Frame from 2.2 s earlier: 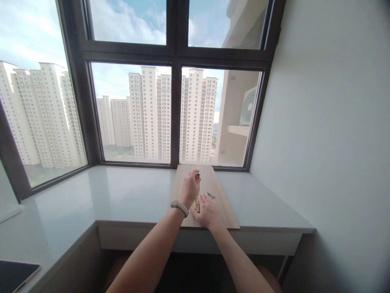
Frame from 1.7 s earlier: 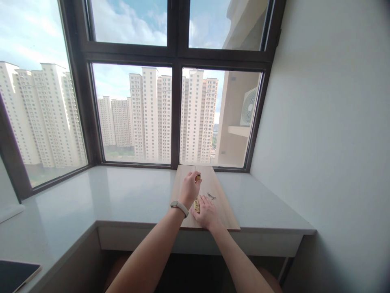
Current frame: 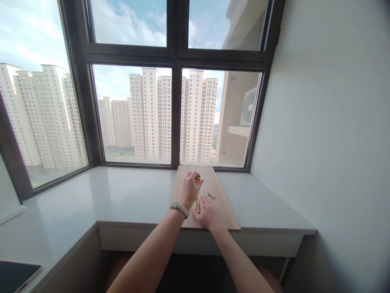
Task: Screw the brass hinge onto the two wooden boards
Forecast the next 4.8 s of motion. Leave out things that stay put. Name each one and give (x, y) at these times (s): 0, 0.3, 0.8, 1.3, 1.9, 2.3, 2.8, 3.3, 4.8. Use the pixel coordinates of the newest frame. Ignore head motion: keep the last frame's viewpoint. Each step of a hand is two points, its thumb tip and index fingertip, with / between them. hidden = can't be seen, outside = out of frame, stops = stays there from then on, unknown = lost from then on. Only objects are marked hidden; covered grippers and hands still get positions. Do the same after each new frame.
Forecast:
left hand: (201, 180)/(201, 176) (200, 180)/(200, 176) (201, 181)/(200, 176) (199, 180)/(199, 176) (198, 180)/(198, 176) (198, 181)/(197, 175) (197, 180)/(197, 171) stops
right hand: (193, 209)/(200, 197) (193, 209)/(199, 197) (193, 209)/(199, 197) (193, 208)/(199, 196) (212, 199)/(209, 197) (207, 195)/(206, 197) (208, 195)/(207, 195) (205, 197)/(207, 195) (205, 197)/(208, 195)

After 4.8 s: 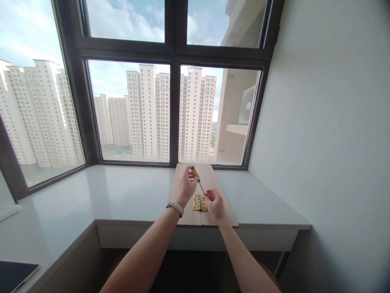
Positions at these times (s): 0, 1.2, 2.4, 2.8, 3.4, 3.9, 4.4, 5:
yellow and black screwdriver: (197, 178) (203, 182) (204, 181) (205, 181) (207, 184) stops
left hand: (199, 176)/(196, 168) (205, 182)/(206, 173) (207, 179)/(208, 173) (207, 179)/(207, 174) (204, 214)/(201, 195) stops
right hand: (204, 194)/(206, 193) (204, 196)/(205, 195) (204, 197)/(204, 196) (209, 181)/(210, 175) (205, 176)/(207, 176) (207, 178)/(202, 177) (204, 178)/(205, 178) (204, 179)/(207, 181)

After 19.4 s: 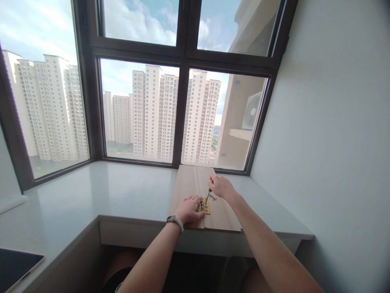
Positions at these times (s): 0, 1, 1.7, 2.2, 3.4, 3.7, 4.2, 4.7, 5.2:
yellow and black screwdriver: (210, 189) (210, 189) (210, 190) (210, 189) (210, 189) (211, 189) (215, 182) (222, 185) (220, 183)
right hand: (211, 181)/(212, 183) (210, 181)/(211, 184) (211, 180)/(213, 184) (211, 184)/(211, 184) (211, 182)/(211, 185) (211, 182)/(213, 184) (215, 177)/(217, 177) (223, 180)/(225, 180) (221, 176)/(223, 177)

